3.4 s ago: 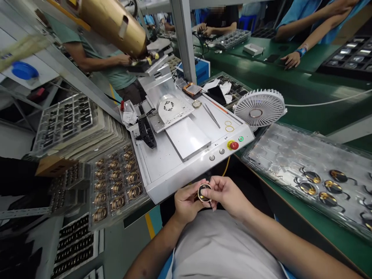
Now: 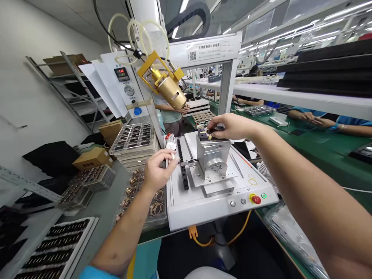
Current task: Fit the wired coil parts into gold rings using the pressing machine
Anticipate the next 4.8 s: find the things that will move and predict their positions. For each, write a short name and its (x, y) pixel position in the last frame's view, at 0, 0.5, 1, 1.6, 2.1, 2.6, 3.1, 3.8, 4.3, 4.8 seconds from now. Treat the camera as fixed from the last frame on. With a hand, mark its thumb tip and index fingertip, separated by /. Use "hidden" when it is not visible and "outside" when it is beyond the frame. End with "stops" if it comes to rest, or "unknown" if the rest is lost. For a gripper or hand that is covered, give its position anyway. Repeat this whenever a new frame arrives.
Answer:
gold ring: (212, 130) (250, 138) (245, 184) (240, 233) (229, 233) (236, 247) (224, 239) (218, 237) (213, 231) (234, 245)
gold ring: (173, 156) (192, 142) (211, 129) (207, 128) (207, 128) hidden hidden hidden hidden hidden
black wired coil part: (361, 278) (361, 278) (361, 278) (361, 278) (349, 269) (335, 258) (231, 211) (226, 216) (214, 203) (230, 204)
left hand: (176, 159)/(174, 163) (223, 123)/(213, 135) (216, 155)/(216, 136) (233, 234)/(232, 220) (232, 237)/(229, 225) (237, 251)/(239, 235) (220, 249)/(227, 215) (216, 248)/(221, 213) (215, 244)/(212, 206) (240, 266)/(232, 217)
right hand: (214, 135)/(209, 132) (246, 144)/(249, 137) (261, 218)/(261, 196) (240, 242)/(241, 210) (319, 254)/(316, 240) (321, 253)/(318, 257) (234, 211)/(229, 202) (230, 217)/(228, 223) (232, 182)/(238, 184) (228, 206)/(227, 209)

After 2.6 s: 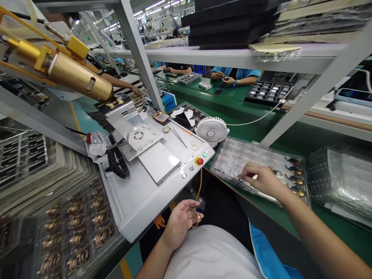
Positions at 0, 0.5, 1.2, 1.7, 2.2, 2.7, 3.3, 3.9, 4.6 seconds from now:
gold ring: (192, 217) (178, 224) (173, 225) (169, 221) (191, 216) (187, 220) (171, 211) (174, 216) (176, 214)
black wired coil part: (246, 176) (173, 194) (166, 205) (157, 197) (172, 187) (175, 195) (164, 215) (167, 217) (168, 216)
left hand: (192, 221)/(194, 202) (174, 240)/(179, 195) (172, 239)/(174, 197) (172, 234)/(165, 194) (200, 226)/(184, 194) (195, 230)/(186, 204) (174, 224)/(168, 200) (180, 229)/(169, 205) (183, 226)/(172, 207)
right hand: (241, 177)/(240, 180) (182, 190)/(178, 182) (180, 197)/(179, 204) (178, 161)/(183, 159) (176, 188)/(179, 189) (177, 198)/(179, 193) (172, 214)/(183, 209) (172, 217)/(180, 207) (169, 215)/(183, 214)

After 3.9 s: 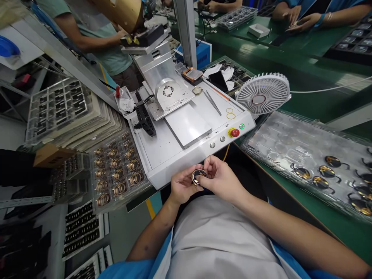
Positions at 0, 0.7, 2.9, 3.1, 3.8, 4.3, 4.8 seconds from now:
gold ring: hidden hidden (159, 49) (159, 49) (159, 49) (155, 51) (223, 43)
gold ring: hidden hidden hidden hidden (112, 155) (126, 109) hidden
left hand: (203, 190)/(194, 168) (205, 189)/(197, 170) (209, 176)/(207, 171) (157, 161)/(159, 162) (111, 157)/(113, 163) (111, 108)/(113, 113) (172, 8)/(162, 59)

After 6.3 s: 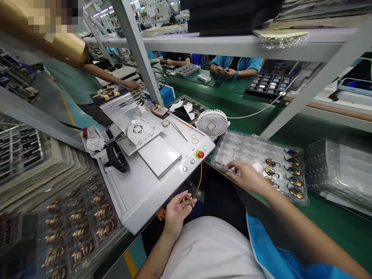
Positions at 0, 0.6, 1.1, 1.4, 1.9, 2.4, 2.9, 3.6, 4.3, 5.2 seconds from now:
gold ring: (187, 202) (195, 214) (182, 215) (179, 213) (177, 213) (195, 214) (192, 214) (180, 209) (180, 210) (174, 203)
black wired coil part: (231, 169) (218, 187) (177, 186) (178, 190) (171, 186) (182, 181) (184, 188) (180, 208) (180, 209) (172, 204)
left hand: (190, 207)/(186, 193) (193, 221)/(199, 197) (179, 229)/(180, 189) (176, 226)/(179, 190) (179, 226)/(173, 187) (203, 225)/(189, 190) (200, 227)/(191, 196) (187, 223)/(174, 200) (186, 221)/(172, 202) (177, 212)/(169, 196)
right hand: (228, 175)/(226, 170) (223, 184)/(224, 190) (181, 184)/(177, 180) (183, 190)/(181, 195) (177, 153)/(183, 151) (180, 184)/(178, 182) (182, 190)/(183, 189) (177, 211)/(187, 202) (177, 210)/(185, 201) (169, 197)/(180, 190)

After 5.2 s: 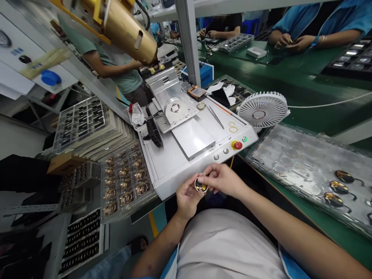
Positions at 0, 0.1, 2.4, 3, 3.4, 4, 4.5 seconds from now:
gold ring: hidden hidden (172, 80) (172, 80) (172, 80) (163, 61) (257, 122)
gold ring: hidden hidden hidden (107, 173) (102, 162) (123, 79) (163, 67)
left hand: (204, 193)/(197, 176) (204, 193)/(199, 175) (223, 192)/(221, 188) (112, 166)/(115, 165) (112, 163)/(113, 166) (146, 82)/(146, 94) (173, 85)/(177, 87)
right hand: (198, 177)/(209, 174) (207, 148)/(216, 150) unknown

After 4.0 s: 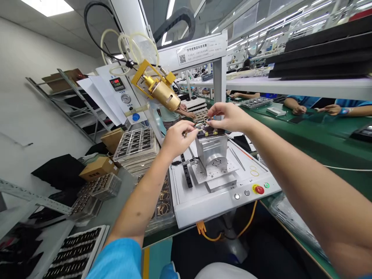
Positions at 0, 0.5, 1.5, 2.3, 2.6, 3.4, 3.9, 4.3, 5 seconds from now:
gold ring: (208, 119) (277, 170) (240, 225) (235, 226) (245, 238) (225, 233) (219, 226) (218, 225) (238, 241)
gold ring: (192, 130) (212, 126) (219, 121) (219, 121) hidden hidden hidden hidden hidden
black wired coil part: outside outside outside outside (301, 219) (231, 212) (225, 208) (222, 203) (233, 201)
left hand: (198, 130)/(195, 135) (213, 134)/(213, 133) (238, 231)/(237, 215) (235, 228)/(234, 218) (249, 246)/(249, 223) (224, 238)/(225, 209) (214, 225)/(220, 207) (217, 226)/(220, 204) (245, 257)/(237, 214)
right hand: (208, 124)/(208, 118) (277, 171)/(278, 164) (238, 242)/(236, 209) outside (299, 219)/(287, 214) (235, 214)/(232, 220) (227, 208)/(228, 213) (234, 179)/(237, 182) (230, 203)/(226, 201)

